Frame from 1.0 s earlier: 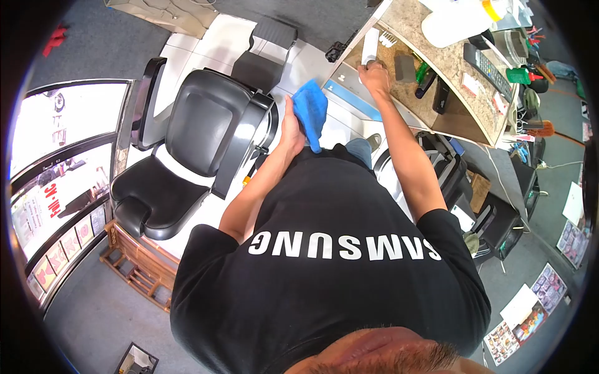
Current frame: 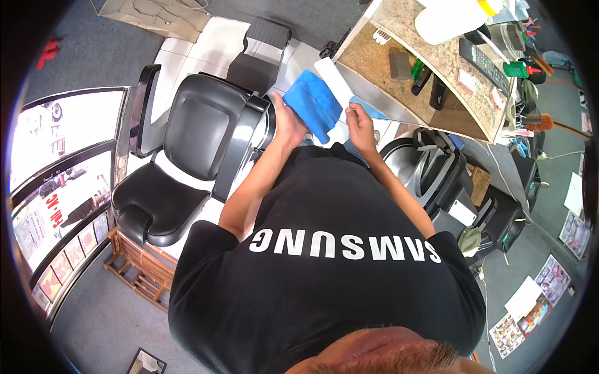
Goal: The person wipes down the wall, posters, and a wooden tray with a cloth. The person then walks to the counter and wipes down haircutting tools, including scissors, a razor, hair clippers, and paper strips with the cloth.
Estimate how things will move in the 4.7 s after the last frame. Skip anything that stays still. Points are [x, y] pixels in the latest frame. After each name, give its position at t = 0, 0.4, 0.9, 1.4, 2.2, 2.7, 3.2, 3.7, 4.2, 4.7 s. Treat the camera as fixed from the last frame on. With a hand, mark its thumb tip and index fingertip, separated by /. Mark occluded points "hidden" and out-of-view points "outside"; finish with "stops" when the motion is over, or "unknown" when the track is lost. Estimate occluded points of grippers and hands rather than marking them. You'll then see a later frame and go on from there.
blue cloth: [314, 104] [319, 101] [306, 99] [304, 102] [285, 99] [316, 107] [309, 109] [304, 104] [295, 102] [295, 99]
white comb: [335, 84] [316, 75] [328, 77] [315, 97] [324, 81] [311, 75] [319, 79] [311, 95] [315, 99] [316, 101]
left hand: [275, 90]/[306, 86] [317, 93]/[323, 91] [295, 87]/[303, 91] [302, 85]/[308, 95] [268, 83]/[284, 86] [306, 93]/[319, 94] [302, 93]/[310, 99] [303, 87]/[309, 96] [291, 83]/[298, 84] [269, 82]/[290, 80]
right hand: [347, 109]/[346, 106] [331, 109]/[332, 105] [335, 106]/[334, 107] [327, 119]/[328, 121] [342, 110]/[337, 113] [325, 107]/[331, 102] [330, 108]/[333, 110] [323, 127]/[326, 126] [336, 123]/[339, 122] [342, 122]/[341, 121]

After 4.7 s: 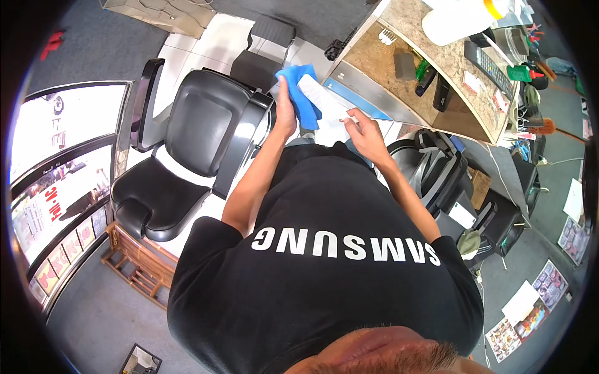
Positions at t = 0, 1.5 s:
blue cloth: [300, 95] [319, 112]
white comb: [321, 98] [362, 82]
left hand: [275, 77]/[296, 76] [306, 89]/[322, 102]
right hand: [347, 120]/[346, 119] [363, 100]/[362, 97]

